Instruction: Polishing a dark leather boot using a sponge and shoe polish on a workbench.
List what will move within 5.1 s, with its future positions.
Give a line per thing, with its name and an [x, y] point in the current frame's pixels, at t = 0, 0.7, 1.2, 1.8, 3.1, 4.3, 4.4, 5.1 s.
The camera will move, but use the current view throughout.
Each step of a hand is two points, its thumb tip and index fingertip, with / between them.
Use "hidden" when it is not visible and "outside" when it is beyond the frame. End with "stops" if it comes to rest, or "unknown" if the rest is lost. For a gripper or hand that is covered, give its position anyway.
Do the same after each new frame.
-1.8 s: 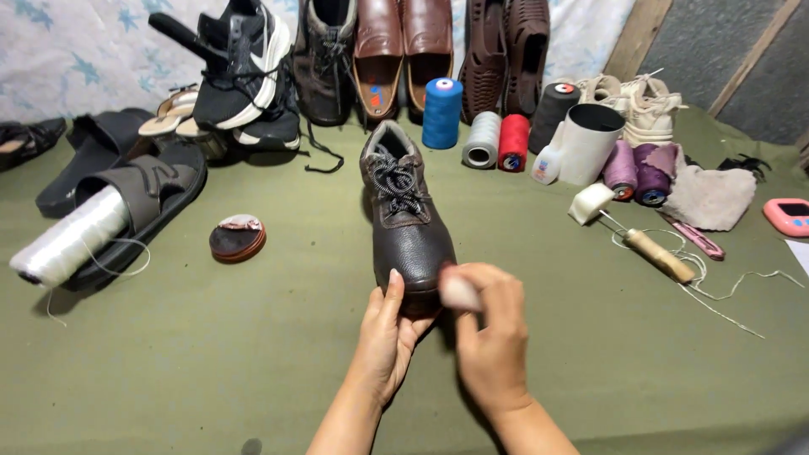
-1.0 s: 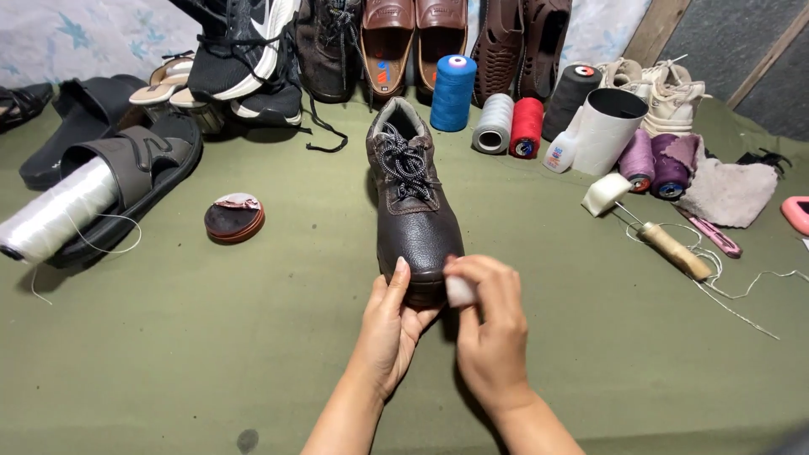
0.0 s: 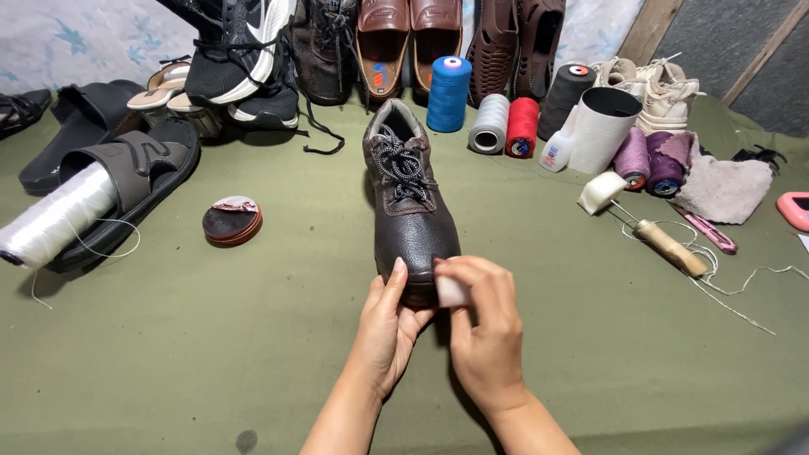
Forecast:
dark leather lace-up boot: [410, 203] [405, 202] [427, 208] [431, 210] [424, 208] [425, 215] [425, 214] [448, 220]
polish-stained white sponge: [451, 288] [487, 262] [464, 279] [488, 273] [509, 267] [436, 285] [435, 285] [458, 279]
left hand: [399, 264]/[408, 261] [403, 263]/[390, 243] [379, 260]/[412, 251] [388, 262]/[428, 259] [374, 263]/[415, 255] [404, 287]/[344, 242] [404, 287]/[345, 242] [404, 264]/[379, 266]
right hand: [461, 294]/[440, 272] [482, 268]/[505, 240] [451, 284]/[476, 252] [473, 272]/[480, 259] [491, 260]/[505, 248] [419, 293]/[427, 269] [419, 294]/[426, 270] [438, 281]/[449, 258]

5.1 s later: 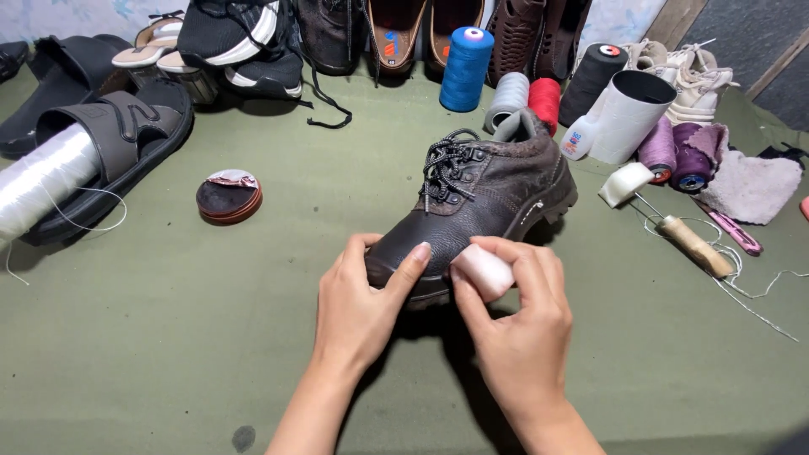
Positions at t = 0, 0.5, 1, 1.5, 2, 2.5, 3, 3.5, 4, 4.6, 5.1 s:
polish-stained white sponge: [482, 272] [403, 297] [532, 227] [445, 292] [533, 232] [428, 305] [434, 303] [558, 221] [440, 290] [485, 266] [487, 268]
left hand: [422, 252]/[391, 253] [373, 244]/[382, 257] [368, 240]/[372, 269] [363, 241]/[378, 259] [364, 242]/[380, 257] [361, 241]/[379, 252] [362, 241]/[380, 253] [362, 239]/[386, 250] [359, 241]/[379, 253] stops
right hand: [459, 273]/[473, 249] [387, 301]/[398, 275] [511, 226]/[526, 207] [425, 292]/[435, 265] [512, 227]/[527, 218] [414, 299]/[422, 281] [419, 300]/[426, 281] [535, 219]/[547, 207] [426, 283]/[434, 273] [462, 265]/[471, 251] [468, 264]/[481, 253]

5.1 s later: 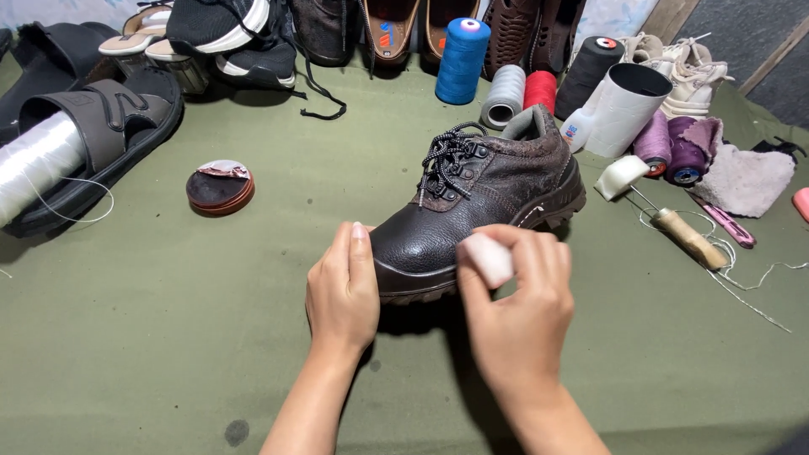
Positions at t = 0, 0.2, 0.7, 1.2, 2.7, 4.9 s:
dark leather lace-up boot: [473, 202] [476, 199] [472, 204] [477, 210] [471, 203] [452, 232]
polish-stained white sponge: [485, 259] [397, 303] [555, 238] [521, 258] [522, 244] [635, 257]
left hand: [355, 232]/[375, 248] [358, 234]/[375, 242] [355, 230]/[375, 245] [360, 233]/[368, 259] [384, 236]/[365, 242] [343, 234]/[339, 240]
right hand: [466, 255]/[480, 244] [380, 296]/[388, 280] [538, 232]/[556, 219] [501, 252]/[517, 232] [503, 252]/[516, 221] unknown

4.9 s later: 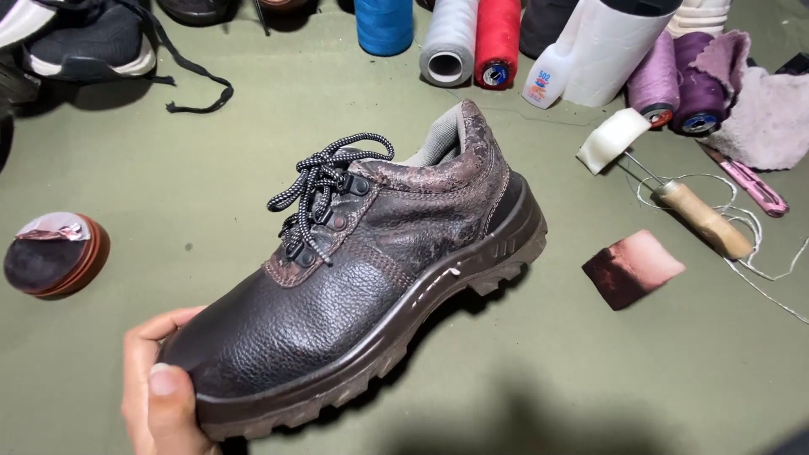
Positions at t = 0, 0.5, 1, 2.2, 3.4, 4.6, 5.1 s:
dark leather lace-up boot: [373, 281] [366, 278] [371, 273] [348, 268] [349, 278] [344, 283] [344, 282]
polish-stained white sponge: [632, 269] [632, 269] [632, 269] [441, 404] [335, 440] [389, 411] outside
left hand: [166, 369]/[211, 324] [165, 370]/[207, 324] [175, 369]/[202, 325] [184, 350]/[218, 347] [195, 373]/[214, 354] [195, 379]/[216, 359] [194, 379]/[213, 359]

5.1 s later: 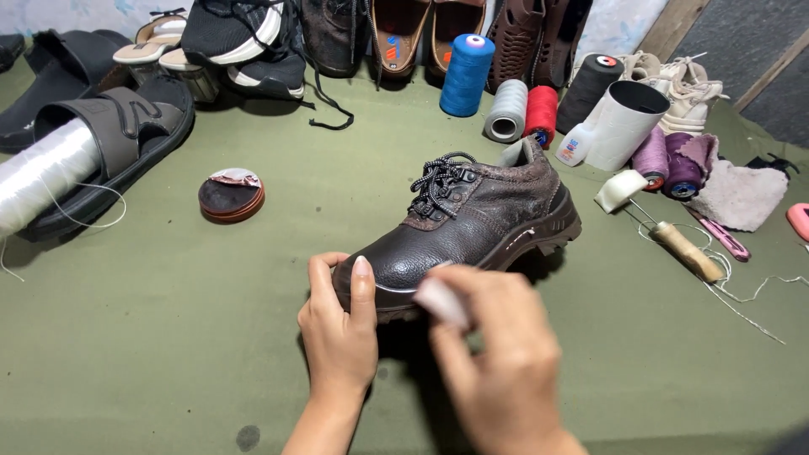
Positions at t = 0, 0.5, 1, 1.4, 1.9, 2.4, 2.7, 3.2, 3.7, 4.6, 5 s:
polish-stained white sponge: [442, 302] [470, 292] [476, 291] [529, 270] [516, 273] [477, 293] [493, 283] [496, 281] [529, 271] [437, 300] [498, 266]
right hand: [444, 314]/[438, 279] [458, 291]/[465, 271] [459, 287]/[472, 271] [504, 268]/[525, 254] [491, 272]/[508, 256] [459, 298]/[466, 277] [475, 289]/[483, 267] [480, 289]/[488, 263] [505, 274]/[522, 256] [411, 298]/[427, 267] [473, 259]/[497, 243]

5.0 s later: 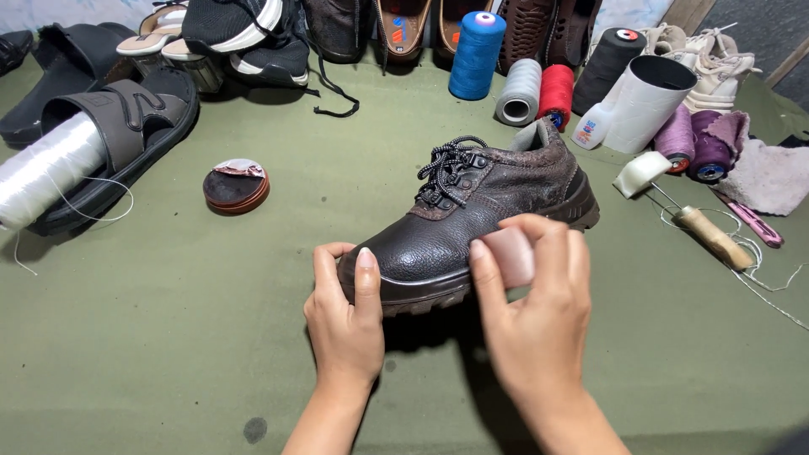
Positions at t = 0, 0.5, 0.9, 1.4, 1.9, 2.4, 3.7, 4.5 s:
polish-stained white sponge: [508, 257] [531, 255] [535, 243] [431, 297] [429, 298] [591, 200] [523, 247] [516, 263]
right hand: [481, 249]/[507, 232] [495, 234]/[520, 233] [510, 221]/[530, 228] [408, 279]/[425, 279] [406, 284]/[424, 282] [568, 181]/[588, 189] [496, 225]/[512, 233] [484, 257]/[500, 249]

